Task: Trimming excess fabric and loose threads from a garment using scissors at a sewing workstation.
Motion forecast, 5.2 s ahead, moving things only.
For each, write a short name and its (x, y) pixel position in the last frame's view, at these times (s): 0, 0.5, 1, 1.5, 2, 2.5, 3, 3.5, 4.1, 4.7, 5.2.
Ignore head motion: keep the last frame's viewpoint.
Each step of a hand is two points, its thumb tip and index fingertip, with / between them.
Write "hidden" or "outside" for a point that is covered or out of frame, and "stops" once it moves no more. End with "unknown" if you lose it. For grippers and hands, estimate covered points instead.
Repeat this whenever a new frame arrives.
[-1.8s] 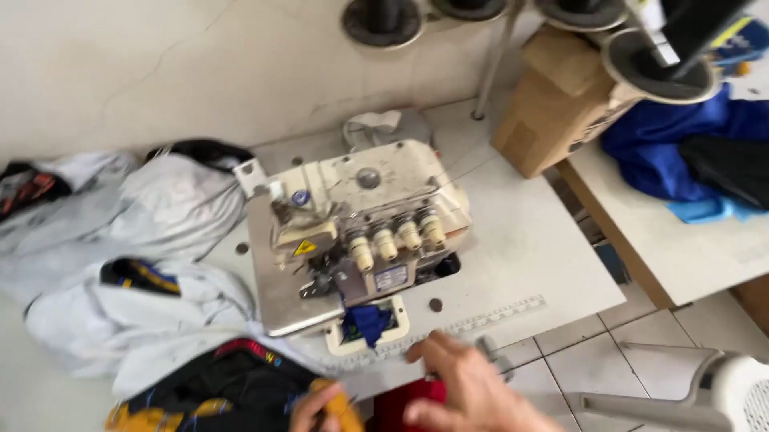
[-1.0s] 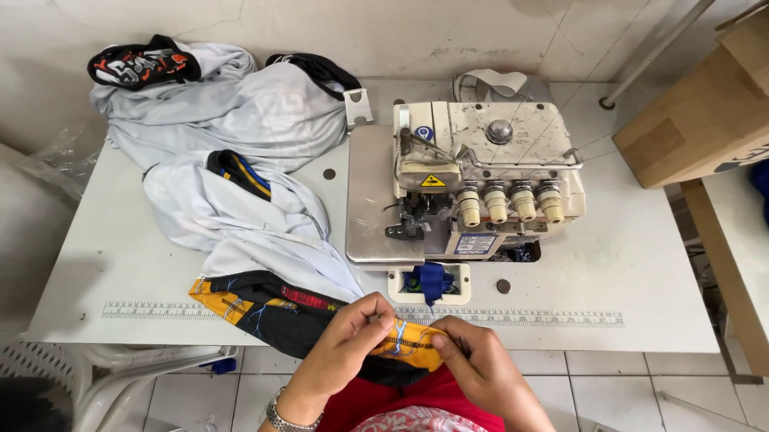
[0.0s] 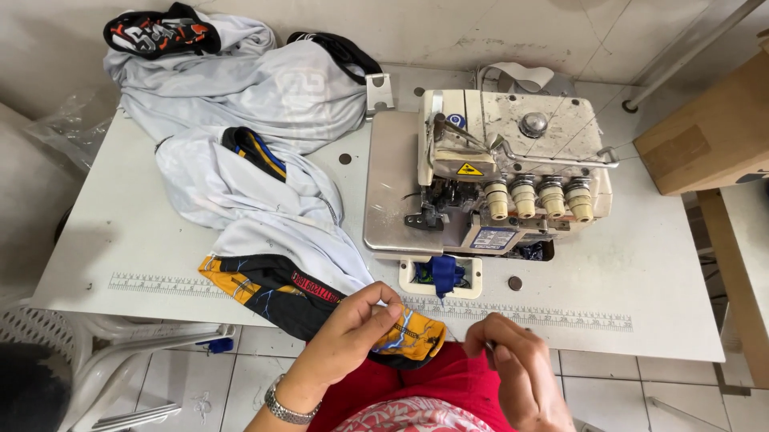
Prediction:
white jersey with yellow and black print: (282, 242) (276, 246) (273, 245) (274, 247) (273, 246) (276, 245) (273, 243) stops
large black scissors: (493, 353) (534, 346) (560, 343) (549, 334) (547, 335) (503, 344) (515, 354) (476, 333) (478, 325) (460, 328) (469, 323)
left hand: (400, 305)/(393, 322) (415, 308)/(409, 317) (424, 317)/(418, 323) (434, 325)/(427, 330) (421, 310)/(416, 318) (400, 274)/(396, 286) (383, 264)/(376, 283) (374, 268)/(370, 290) (362, 271)/(365, 293) (347, 271)/(353, 289) (381, 322)/(367, 285)
right hand: (500, 342)/(472, 361) (460, 339)/(460, 330) (446, 348)/(463, 343) (437, 356)/(459, 349) (459, 335)/(464, 331) (441, 351)/(453, 345) (447, 371)/(457, 332) (441, 320)/(447, 323) (417, 313)/(423, 302) (423, 307)/(421, 305) (411, 313)/(411, 309)

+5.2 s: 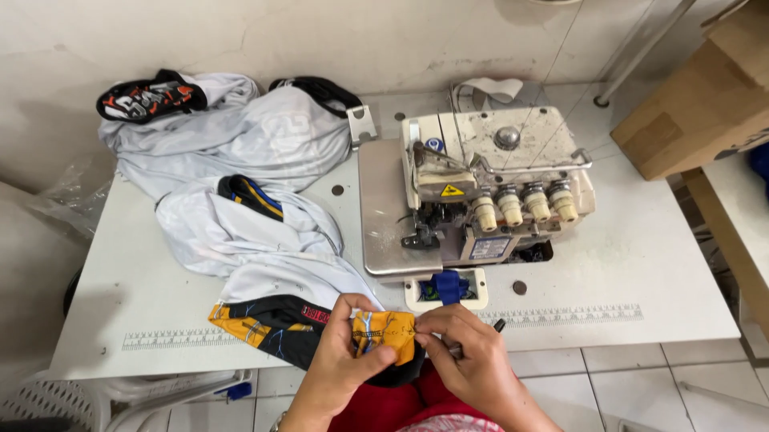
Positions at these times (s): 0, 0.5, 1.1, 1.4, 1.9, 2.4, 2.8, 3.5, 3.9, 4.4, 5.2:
large black scissors: (478, 337) (479, 347) (470, 355) (475, 349) (472, 355) (482, 345) (475, 352) (538, 339) (543, 340) (536, 342) (526, 345)
left hand: (394, 349)/(375, 313) (394, 342)/(385, 309) (397, 342)/(392, 301) (398, 341)/(397, 302) (401, 339)/(400, 301) (400, 336)/(400, 299) (397, 337)/(398, 302) (396, 330)/(413, 301) (403, 331)/(419, 301) stops
right hand: (421, 335)/(421, 331) (416, 352)/(416, 341) (447, 336)/(443, 337) (415, 349)/(415, 337) (442, 337)/(440, 338) (421, 357)/(423, 336) (430, 348)/(431, 330) (453, 345)/(458, 339) (452, 349)/(464, 345) (446, 351)/(455, 349) (443, 354)/(451, 347)

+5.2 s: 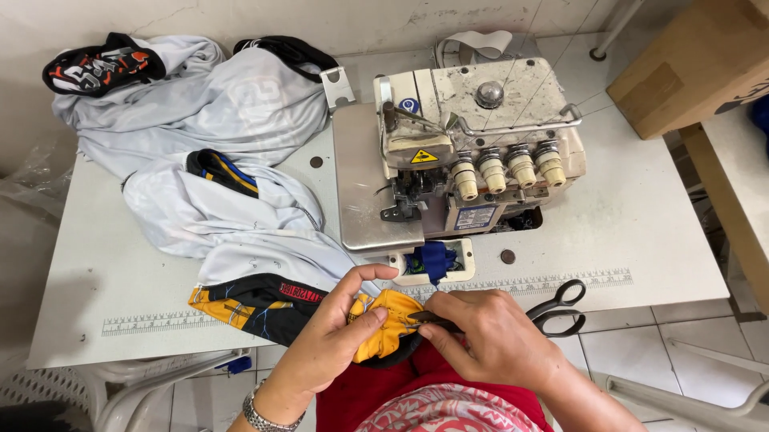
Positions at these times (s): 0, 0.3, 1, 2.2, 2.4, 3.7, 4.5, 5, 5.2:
white jersey with yellow and black print: (258, 252) (257, 252) (258, 252) (243, 260) (242, 268) stops
large black scissors: (511, 317) (510, 316) (499, 321) (446, 322) (468, 311) (461, 306) (428, 323) (446, 322) (440, 331)
left hand: (384, 312)/(398, 276) (385, 313)/(399, 278) (380, 298)/(400, 270) (379, 273)/(399, 249) (374, 268)/(394, 247) (353, 268)/(373, 245) (337, 269)/(357, 246) stops
right hand: (424, 329)/(434, 322) (422, 329)/(433, 324) (429, 322)/(417, 307) (409, 308)/(405, 293) (456, 285)/(454, 281) (460, 271)/(446, 279) (389, 306)/(393, 284) (415, 289)/(409, 289) (393, 315)/(405, 295)

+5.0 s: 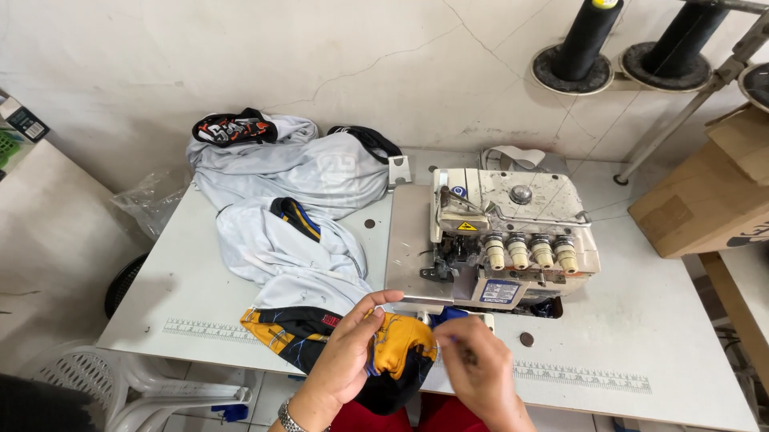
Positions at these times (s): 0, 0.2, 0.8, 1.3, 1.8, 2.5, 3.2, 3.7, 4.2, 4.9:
white jersey with yellow and black print: (306, 293) (309, 291) (308, 291) (306, 293) (314, 293) (341, 316) (355, 314) (346, 325) (339, 311) (336, 302)
large black scissors: (469, 355) (464, 360) (475, 354) (627, 366) (629, 333) stops
left hand: (383, 309)/(401, 296) (386, 308)/(403, 296) (384, 309)/(402, 300) (344, 329)/(355, 323) (363, 393)/(365, 384) outside/(418, 411) (349, 251)/(351, 250) outside (428, 349)/(422, 348) (387, 321)/(383, 324)
right hand: (443, 337)/(439, 336) (422, 356)/(434, 339) (451, 340)/(452, 339) (550, 337)/(551, 331) (524, 360)/(524, 340) (506, 401)/(504, 386) (478, 351)/(461, 353) (512, 352)/(506, 347) (506, 371)/(494, 373) (489, 357)/(485, 336)

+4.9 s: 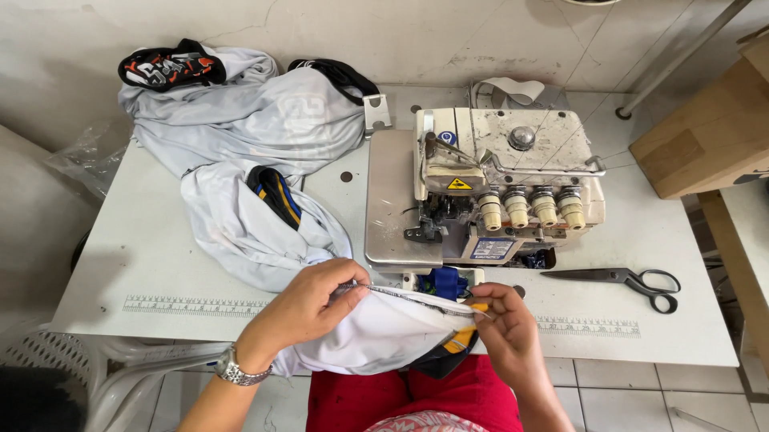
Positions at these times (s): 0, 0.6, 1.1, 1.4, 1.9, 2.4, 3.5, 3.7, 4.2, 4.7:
white jersey with yellow and black print: (306, 270) (309, 269) (305, 267) (306, 266) (305, 270) (309, 274) (293, 276) (291, 276) (294, 267) (289, 269)
large black scissors: (622, 276) (622, 276) (622, 276) (622, 276) (622, 276) (622, 276) (622, 276) (622, 276) (625, 278) (600, 313)
left hand: (366, 292)/(362, 293) (347, 291)/(354, 283) (349, 296)/(353, 295) (363, 313)/(338, 318) (367, 303)/(383, 304) (403, 321)/(405, 310) (399, 318)/(379, 307) (399, 317)/(380, 309) (391, 318)/(374, 306) (385, 317)/(362, 304)
right hand: (478, 315)/(474, 293) (482, 317)/(484, 301) (453, 330)/(450, 319) (456, 332)/(447, 321) (435, 341)/(436, 336) (441, 340)/(437, 332) (421, 330)/(421, 338) (421, 337)/(423, 339) (634, 307)/(645, 282) (627, 355)/(630, 348)

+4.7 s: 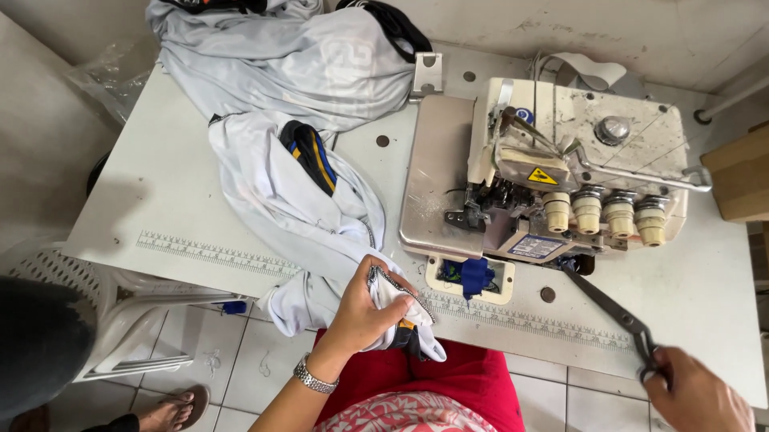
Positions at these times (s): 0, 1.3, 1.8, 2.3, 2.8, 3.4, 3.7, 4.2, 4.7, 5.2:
large black scissors: (631, 326) (472, 375) (475, 378) (479, 378) (476, 376) (473, 364) (471, 363) (474, 368) (477, 368) (468, 358)
left hand: (409, 298)/(387, 281) (402, 311)/(384, 297) (402, 312)/(386, 297) (402, 314)/(386, 299) (398, 309)/(379, 293) (406, 314)/(384, 294) (400, 314)/(378, 295) (394, 313)/(374, 292) (398, 316)/(374, 296) (408, 326)/(381, 304)
right hand: (651, 373)/(654, 366) outside outside outside outside/(515, 431) (468, 431)/(501, 419) (471, 431)/(501, 420) outside/(512, 431) outside/(518, 426) (477, 426)/(500, 418)

